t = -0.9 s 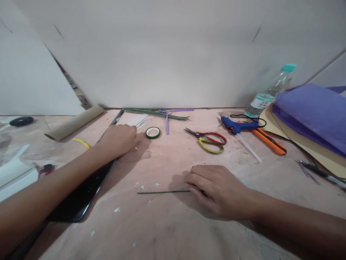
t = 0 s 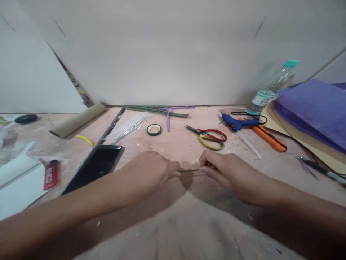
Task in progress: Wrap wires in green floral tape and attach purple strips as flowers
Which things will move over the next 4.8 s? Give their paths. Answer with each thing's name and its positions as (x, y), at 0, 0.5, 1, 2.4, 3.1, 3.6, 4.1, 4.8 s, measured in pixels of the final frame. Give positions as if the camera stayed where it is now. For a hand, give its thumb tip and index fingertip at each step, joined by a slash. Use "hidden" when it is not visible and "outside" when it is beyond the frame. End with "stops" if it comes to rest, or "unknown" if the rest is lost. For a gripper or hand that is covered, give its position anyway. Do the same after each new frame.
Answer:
green tape-wrapped wire: (188, 170) (185, 159) (186, 160) (195, 151) (198, 146) (163, 158) (163, 152) (162, 162)
left hand: (175, 173)/(175, 180) (176, 161)/(165, 171) (170, 171)/(165, 176) (175, 155)/(167, 166) (161, 141)/(162, 152) (183, 159)/(175, 181) (165, 137)/(162, 156) (177, 150)/(169, 153)
right hand: (203, 166)/(204, 171) (219, 155)/(222, 159) (228, 149)/(229, 152) (234, 149)/(234, 150) (227, 155)/(230, 160) (188, 175)/(192, 191) (185, 192)/(200, 207) (183, 196)/(191, 205)

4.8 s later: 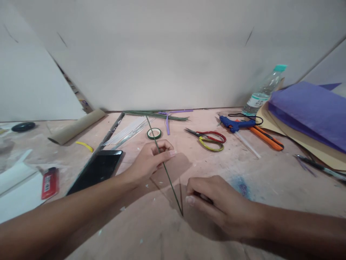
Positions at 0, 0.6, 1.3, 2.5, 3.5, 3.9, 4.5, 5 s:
green tape-wrapped wire: (164, 165) (153, 170) (158, 184) (151, 179) (166, 180) (168, 189) (164, 186) (163, 189)
left hand: (178, 152)/(170, 156) (169, 136)/(152, 157) (178, 151)/(173, 163) (170, 149)/(176, 159) (183, 161)/(181, 174) (190, 167)/(184, 179) (187, 158)/(189, 173) (189, 158)/(188, 173)
right hand: (186, 198)/(195, 208) (190, 195)/(175, 187) (193, 182)/(182, 172) (191, 195)/(190, 203) (193, 148)/(190, 125) (191, 152)/(191, 157) (190, 157)/(186, 156) (191, 155)/(191, 159)

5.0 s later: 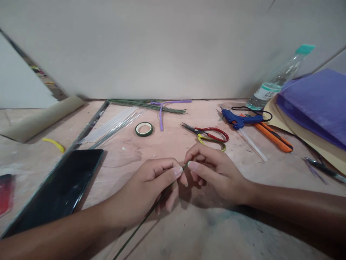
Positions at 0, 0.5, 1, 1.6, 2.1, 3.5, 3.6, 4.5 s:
green tape-wrapped wire: (150, 213) (148, 209) (146, 212) (143, 213) (143, 215) (155, 219) (155, 219) (151, 217)
left hand: (185, 168)/(183, 187) (186, 169)/(179, 188) (187, 174)/(177, 190) (186, 174)/(177, 188) (191, 176)/(178, 187) (196, 184)/(180, 198) (196, 185)/(178, 197) (191, 182)/(167, 196)
right hand: (188, 163)/(187, 168) (187, 164)/(190, 169) (188, 169)/(191, 173) (187, 169)/(189, 173) (185, 166)/(190, 176) (188, 167)/(191, 175) (189, 167)/(191, 175) (190, 164)/(193, 169)

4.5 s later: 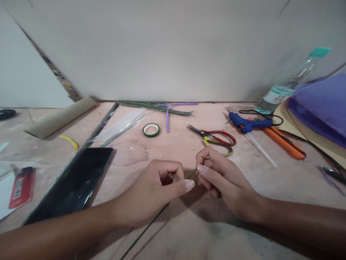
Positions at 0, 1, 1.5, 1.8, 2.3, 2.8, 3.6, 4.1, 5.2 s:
green tape-wrapped wire: (158, 214) (162, 191) (162, 184) (161, 179) (152, 145) (144, 162) (145, 165) (125, 178) (119, 182)
left hand: (198, 183)/(174, 196) (184, 167)/(180, 189) (185, 171)/(180, 191) (180, 162)/(177, 179) (170, 144)/(163, 150) (173, 148)/(173, 178) (173, 152)/(174, 186) (183, 165)/(173, 188) (185, 167)/(174, 192)
right hand: (196, 165)/(199, 171) (206, 137)/(208, 142) (213, 139)/(208, 132) (219, 138)/(211, 136) (198, 154)/(199, 169) (195, 164)/(194, 162) (201, 157)/(203, 170) (195, 170)/(194, 174) (200, 168)/(200, 173)

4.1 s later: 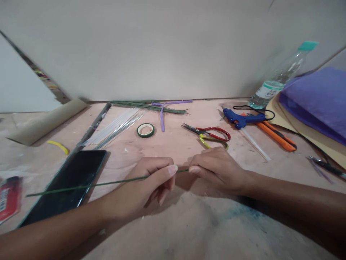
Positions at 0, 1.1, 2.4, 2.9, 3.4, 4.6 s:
green tape-wrapped wire: (118, 182) (111, 187) (110, 181) (111, 183) (114, 182) (141, 213)
left hand: (178, 165)/(169, 189) (180, 167)/(170, 193) (177, 164)/(170, 193) (177, 164)/(170, 193) (174, 157)/(172, 187) (168, 163)/(166, 181)
right hand: (190, 170)/(190, 173) (195, 167)/(196, 172) (203, 146)/(194, 132) (197, 168)/(196, 171) (194, 160)/(194, 162) (210, 143)/(217, 142)

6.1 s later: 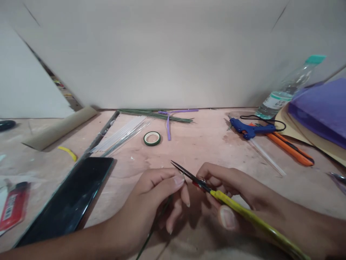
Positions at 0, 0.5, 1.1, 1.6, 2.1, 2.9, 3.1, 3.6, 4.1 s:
green tape-wrapped wire: (158, 220) (157, 231) (154, 236) (154, 234) (155, 231) (153, 230) (152, 232) (151, 233) (150, 236)
scissors with red and yellow handles: (227, 201) (226, 205) (228, 208) (225, 208) (225, 210) (226, 214) stops
left hand: (187, 174)/(187, 210) (191, 184)/(183, 221) (194, 184)/(179, 220) (195, 183)/(179, 219) (194, 185)/(179, 221) (194, 186)/(175, 227) (194, 184)/(174, 224) stops
right hand: (214, 215)/(204, 207) (213, 226)/(203, 214) (208, 233)/(206, 216) (206, 229)/(205, 217) unknown

